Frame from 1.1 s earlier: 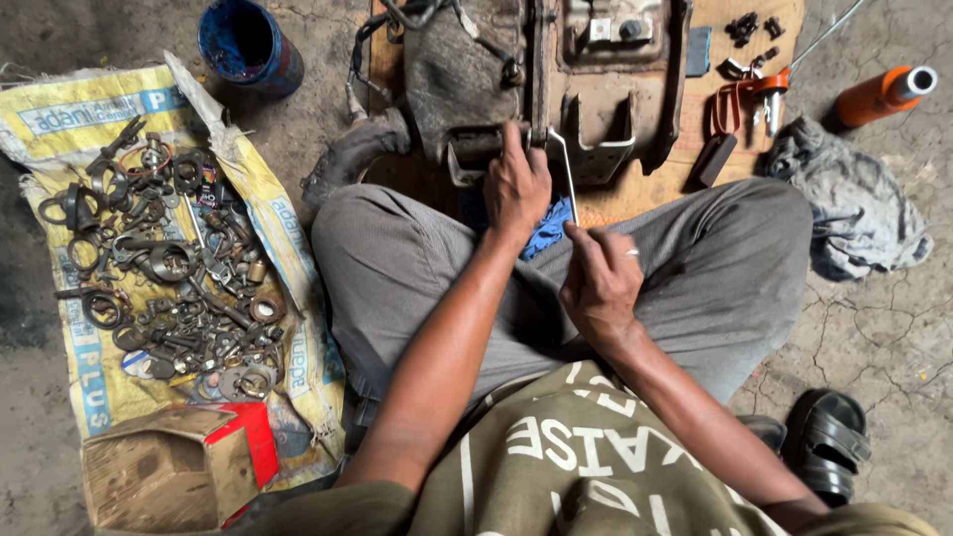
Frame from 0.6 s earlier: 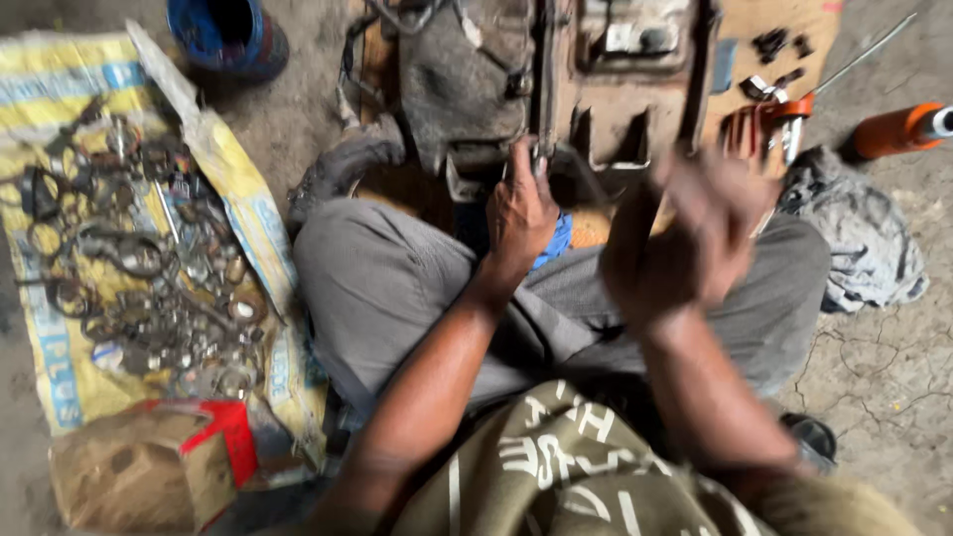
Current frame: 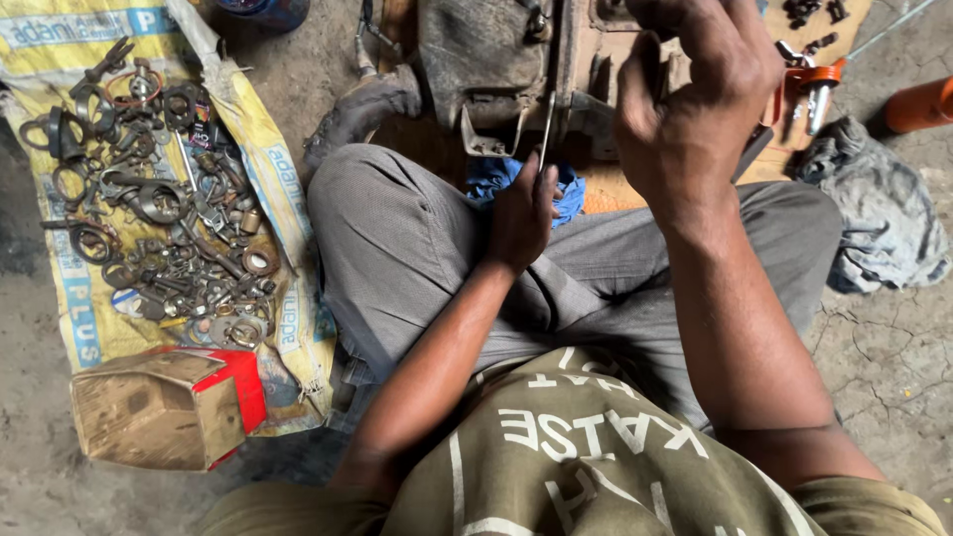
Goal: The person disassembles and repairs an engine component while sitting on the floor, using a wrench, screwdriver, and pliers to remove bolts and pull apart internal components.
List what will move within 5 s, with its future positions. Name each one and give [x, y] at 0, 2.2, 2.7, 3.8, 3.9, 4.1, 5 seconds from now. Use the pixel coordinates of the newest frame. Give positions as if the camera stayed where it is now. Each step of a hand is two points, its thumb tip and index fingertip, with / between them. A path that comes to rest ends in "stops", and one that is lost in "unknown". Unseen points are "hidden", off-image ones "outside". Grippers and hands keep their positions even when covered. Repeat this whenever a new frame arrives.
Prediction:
long offset ring spanner: hidden [601, 87] [590, 141] [583, 144] [582, 145] [576, 132] hidden
short steel spanner: [546, 134] [542, 151] [542, 146] [546, 148] [546, 148] [546, 151] [532, 106]
left hand: [549, 173]/[547, 156] [542, 203]/[524, 191] [545, 202]/[534, 188] [545, 203]/[536, 196] [546, 201]/[537, 195] [548, 198]/[545, 198] [551, 135]/[545, 116]
right hand: [655, 36]/[643, 15] outside [612, 195]/[596, 180] [604, 163]/[594, 119] [604, 159]/[595, 116] [616, 131]/[597, 107] [594, 158]/[607, 161]

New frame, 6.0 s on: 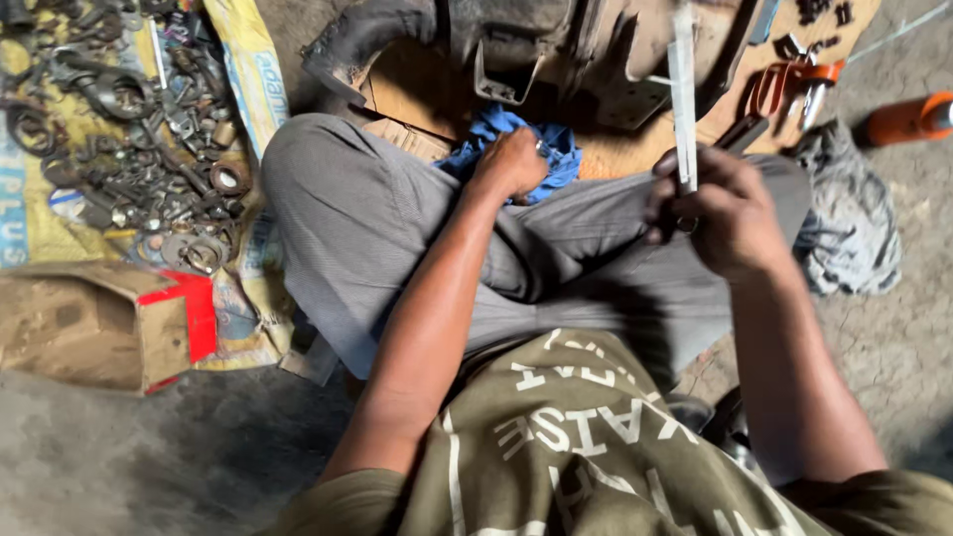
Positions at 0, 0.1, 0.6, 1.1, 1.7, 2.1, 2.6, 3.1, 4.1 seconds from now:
long offset ring spanner: [683, 119] [634, 144] [602, 173] [585, 158] [582, 156] [576, 154] [574, 160] [577, 160] [575, 144]
short steel spanner: [542, 147] [540, 145] [549, 107] [543, 106] [541, 111] [538, 112] [541, 115] [537, 116] hidden
left hand: [532, 161]/[530, 149] [535, 160]/[535, 156] [556, 115]/[549, 94] [549, 120]/[539, 94] [546, 114]/[541, 95] [546, 106]/[545, 97] [548, 108]/[543, 107] [545, 108]/[536, 101] [551, 130]/[533, 132]
right hand: [692, 194]/[657, 158] [651, 226]/[626, 188] [601, 225]/[603, 199] [574, 214]/[585, 174] [571, 211]/[582, 183] [569, 210]/[584, 157] [562, 214]/[578, 172] [564, 205]/[583, 166] [580, 159]/[568, 153]

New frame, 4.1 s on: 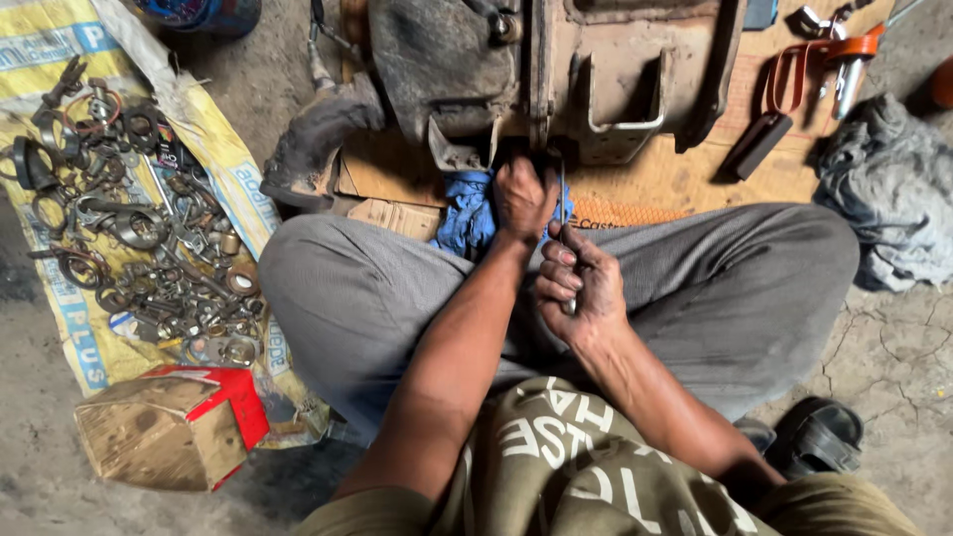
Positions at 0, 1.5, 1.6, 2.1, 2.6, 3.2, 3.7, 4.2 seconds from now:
long offset ring spanner: [564, 217] [589, 237] [586, 239] [577, 222] [578, 228] [574, 234] [576, 209] [585, 198]
left hand: [550, 170]/[531, 175] [558, 165]/[537, 163] [559, 164]/[538, 164] [560, 160]/[538, 156] [559, 163]/[537, 158] [556, 157]/[538, 151] [541, 157]/[525, 161] [556, 158]/[532, 158]
right hand: [573, 232]/[557, 229] [593, 259]/[588, 211] [585, 258]/[589, 213] [571, 254]/[580, 214] [572, 263]/[588, 209] [566, 259]/[564, 219] [582, 220]/[573, 235] [621, 181]/[594, 198]

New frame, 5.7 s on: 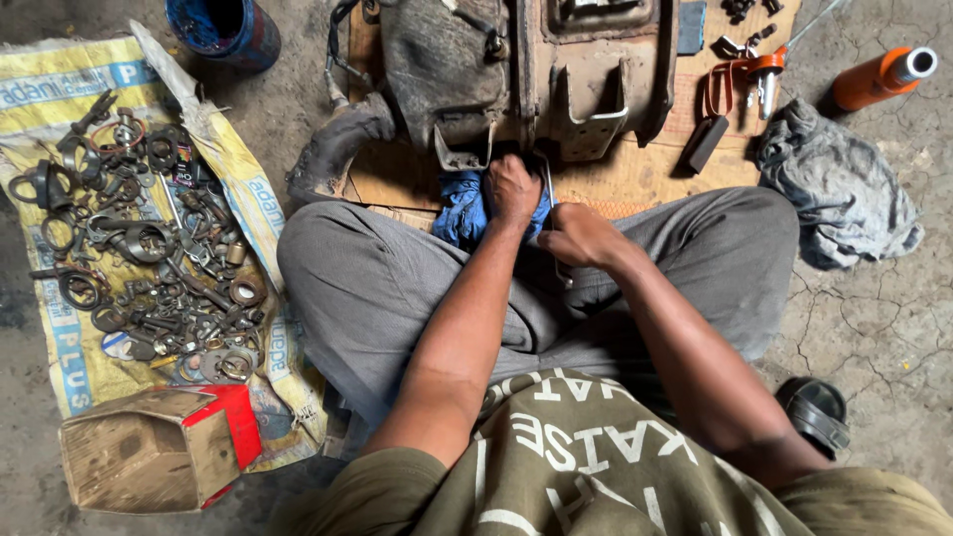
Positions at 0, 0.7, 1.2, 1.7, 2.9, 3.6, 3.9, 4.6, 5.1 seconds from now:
long offset ring spanner: [552, 208] [552, 187] [554, 160] [570, 195] [555, 181] [567, 192] [576, 209] [558, 209] [551, 194]
left hand: [535, 168]/[515, 158] [522, 160]/[513, 169] [536, 172]/[519, 184] [542, 165]/[520, 162] [535, 158]/[519, 162] [543, 170]/[520, 168] [541, 168]/[519, 166] [522, 159]/[517, 160] [520, 169]/[513, 171]
right hand: [542, 241]/[558, 238] [568, 197]/[560, 205] [571, 155]/[564, 158] [566, 203]/[558, 207] [568, 198]/[562, 195] [570, 177]/[569, 183] [573, 182]/[573, 193] [557, 222]/[544, 205] [561, 196]/[562, 215]

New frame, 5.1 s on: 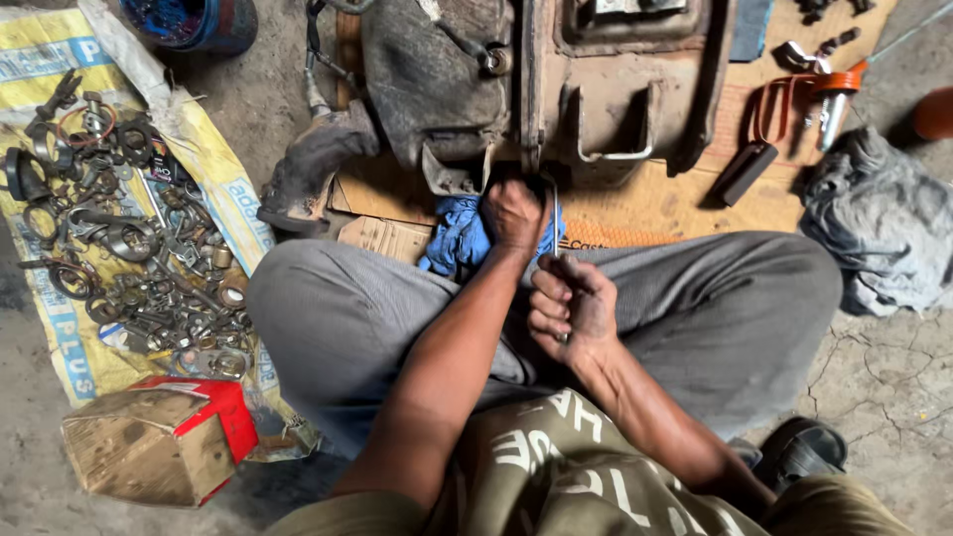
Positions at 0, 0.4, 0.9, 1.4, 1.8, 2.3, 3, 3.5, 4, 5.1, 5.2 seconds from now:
long offset ring spanner: [557, 246] [549, 224] [569, 254] [594, 273] [580, 262] stops
short steel spanner: hidden hidden hidden hidden [550, 185] [500, 184] [502, 148] [519, 137] [526, 136] [550, 145] [551, 144]
left hand: [528, 183]/[520, 185] [533, 182]/[520, 182] [537, 188]/[518, 186] [540, 179]/[525, 182] [559, 182]/[540, 164] [521, 196]/[508, 186] [512, 161]/[500, 141] [527, 154]/[517, 130] [537, 147]/[523, 119] [556, 146]/[548, 105] [559, 142]/[548, 105]
right hand: [568, 258]/[567, 279] [558, 257]/[564, 249] [587, 256]/[579, 274] [594, 333]/[619, 282] [618, 321]/[627, 291] [852, 65]/[870, 32] outside outside outside [561, 276]/[580, 251] [559, 269]/[574, 245]

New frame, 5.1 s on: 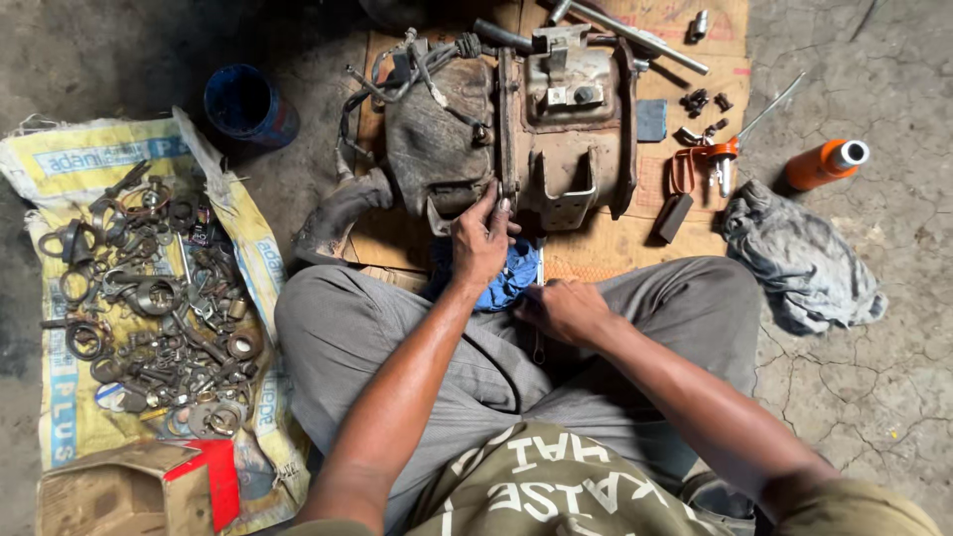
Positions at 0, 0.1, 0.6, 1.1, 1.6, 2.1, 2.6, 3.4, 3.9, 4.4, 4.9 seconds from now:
long offset ring spanner: [539, 301] [540, 305] [572, 313] [586, 265] [601, 158] [589, 117] [546, 109] [548, 102] [543, 114] [541, 101] [548, 80]
short steel spanner: [502, 207] [503, 206] [503, 207] [505, 203] [502, 199] [504, 200] [504, 209] [502, 203] [499, 206] [507, 197] [508, 229]
left hand: [506, 205]/[498, 181] [507, 203]/[499, 181] [508, 203]/[498, 183] [510, 200]/[501, 178] [505, 197]/[496, 175] [505, 200]/[496, 181] [503, 205]/[495, 202] [504, 196]/[500, 181] [501, 201]/[503, 195] [509, 193]/[499, 174] [503, 208]/[490, 196]
right hand: [523, 318]/[538, 299] [521, 313]/[533, 295] [565, 296]/[551, 296] [555, 277]/[557, 280] [601, 150]/[586, 155] [588, 96]/[584, 114] [548, 72]/[556, 89] [551, 65]/[569, 85] [547, 64]/[572, 85] [537, 96]/[548, 73] [598, 157]/[591, 138]

